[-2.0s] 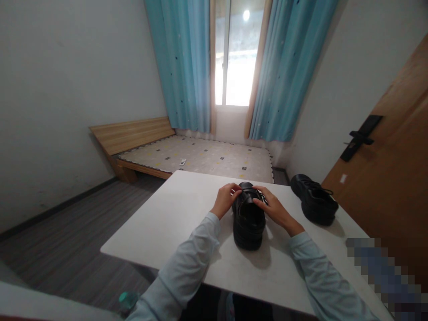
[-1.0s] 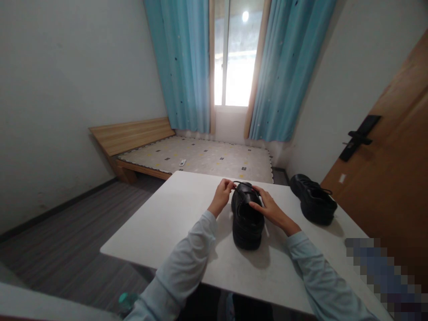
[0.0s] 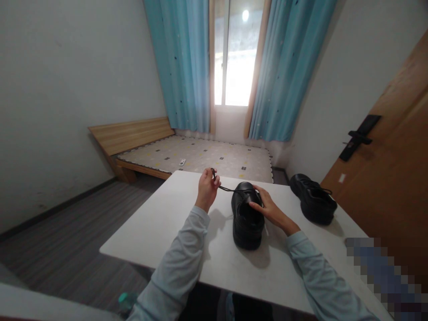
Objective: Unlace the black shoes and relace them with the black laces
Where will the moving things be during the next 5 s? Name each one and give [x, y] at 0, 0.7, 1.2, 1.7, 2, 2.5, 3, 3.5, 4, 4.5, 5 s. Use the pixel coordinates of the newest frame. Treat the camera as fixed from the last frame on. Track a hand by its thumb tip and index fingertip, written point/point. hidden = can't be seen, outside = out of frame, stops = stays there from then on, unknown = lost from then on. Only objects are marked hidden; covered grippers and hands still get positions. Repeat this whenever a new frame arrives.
black shoelace: [219, 185] [225, 190] [226, 186] [225, 185] [222, 182] [213, 181] [206, 180] [201, 180] [202, 195] [197, 198] [174, 165]
left hand: [212, 167]/[213, 173] [232, 194]/[227, 193] [232, 184]/[233, 190] [222, 172]/[226, 182] [213, 167]/[219, 178] [199, 165]/[206, 173] [189, 164]/[198, 172] [186, 165]/[195, 171] [183, 168]/[190, 171] [181, 164]/[187, 168] [184, 155]/[187, 161]

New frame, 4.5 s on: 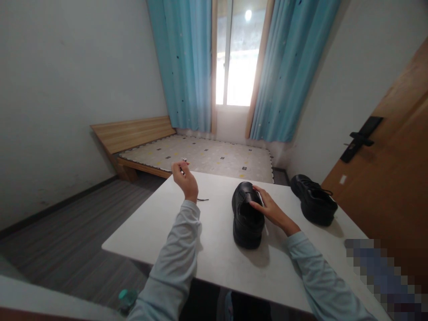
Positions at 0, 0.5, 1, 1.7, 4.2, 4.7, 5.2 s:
black shoelace: [197, 195] [174, 163] [163, 200] stops
left hand: [181, 162]/[188, 166] [184, 154]/[188, 160] [182, 188]/[181, 190] [197, 182]/[193, 182] unknown

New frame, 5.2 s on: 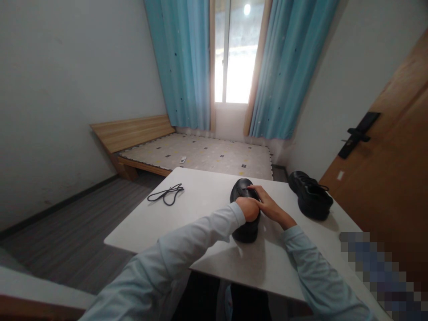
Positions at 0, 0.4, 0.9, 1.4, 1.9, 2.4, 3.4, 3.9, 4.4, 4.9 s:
gray insole: hidden hidden hidden hidden hidden hidden [252, 195] [251, 195] [255, 183] [261, 192]
left hand: [252, 212]/[250, 212] [255, 209]/[252, 212] [257, 205]/[255, 206] [260, 205]/[262, 206] [250, 205]/[252, 204] [250, 206]/[249, 207] [244, 199]/[249, 196] [243, 186]/[248, 182] [252, 165]/[255, 162] [246, 197]/[256, 191]
right hand: [249, 198]/[247, 189] [250, 197]/[247, 189] [253, 195]/[247, 189] [255, 195]/[248, 189] [255, 191]/[248, 188] [256, 191]/[248, 188] [257, 189]/[248, 187] [259, 188]/[248, 186] [248, 204]/[246, 192] [253, 194]/[253, 191]

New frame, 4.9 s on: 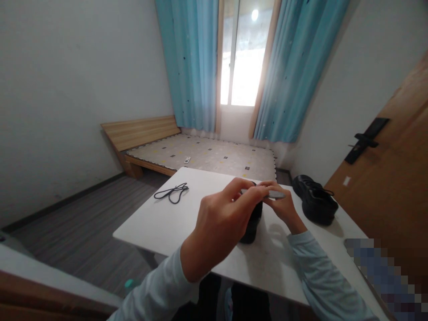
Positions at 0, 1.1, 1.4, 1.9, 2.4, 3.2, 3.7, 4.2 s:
gray insole: [269, 194] [246, 205] [243, 199] [203, 184] [184, 191] [182, 190] [180, 193] [180, 193]
left hand: [254, 198]/[264, 193] [241, 199]/[240, 191] [236, 194]/[237, 188] [198, 182]/[197, 177] [179, 188]/[177, 185] [177, 189]/[178, 184] [224, 193]/[223, 188] [256, 238]/[256, 220]
right hand: [258, 196]/[258, 193] [264, 192]/[257, 187] [263, 193]/[264, 176] [255, 201]/[253, 193] [256, 201]/[253, 196] unknown

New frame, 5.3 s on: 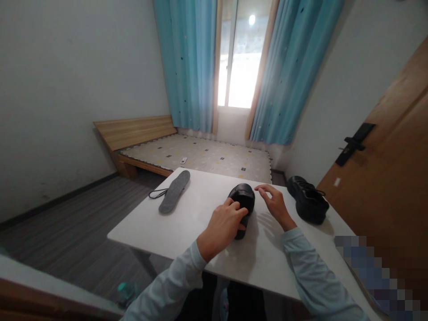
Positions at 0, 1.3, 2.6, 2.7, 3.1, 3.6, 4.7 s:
black leather shoe: [241, 207] [177, 188] stops
black leather shoe: [308, 200] [308, 200] [308, 200] [308, 200] [308, 200] hidden [279, 195]
left hand: [242, 228]/[245, 217] [168, 199]/[171, 192] [237, 202]/[241, 198] [236, 202]/[240, 199] stops
right hand: [259, 189]/[255, 190] [260, 189]/[257, 195] [258, 193]/[257, 195] [261, 193]/[260, 193] [286, 190]/[286, 186] unknown

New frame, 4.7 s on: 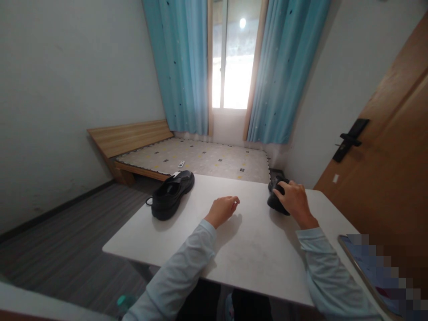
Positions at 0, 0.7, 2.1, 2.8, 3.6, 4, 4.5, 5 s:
black leather shoe: [280, 195] [252, 206] [247, 213] [246, 213] stops
black shoelace: [310, 188] [310, 188] [310, 188] [310, 188] [245, 193] stops
left hand: [235, 204]/[239, 204] [234, 199]/[236, 197] [243, 203]/[244, 194] [243, 202]/[244, 194] [243, 203]/[245, 192] [243, 203]/[244, 191] [242, 203]/[243, 191] [240, 204]/[241, 192]
right hand: [275, 188]/[277, 187] [242, 208]/[245, 208] [238, 227]/[243, 220] [250, 193]/[248, 189] [246, 197]/[245, 198] [248, 194]/[248, 195] [251, 192]/[252, 193] [258, 186]/[261, 186]

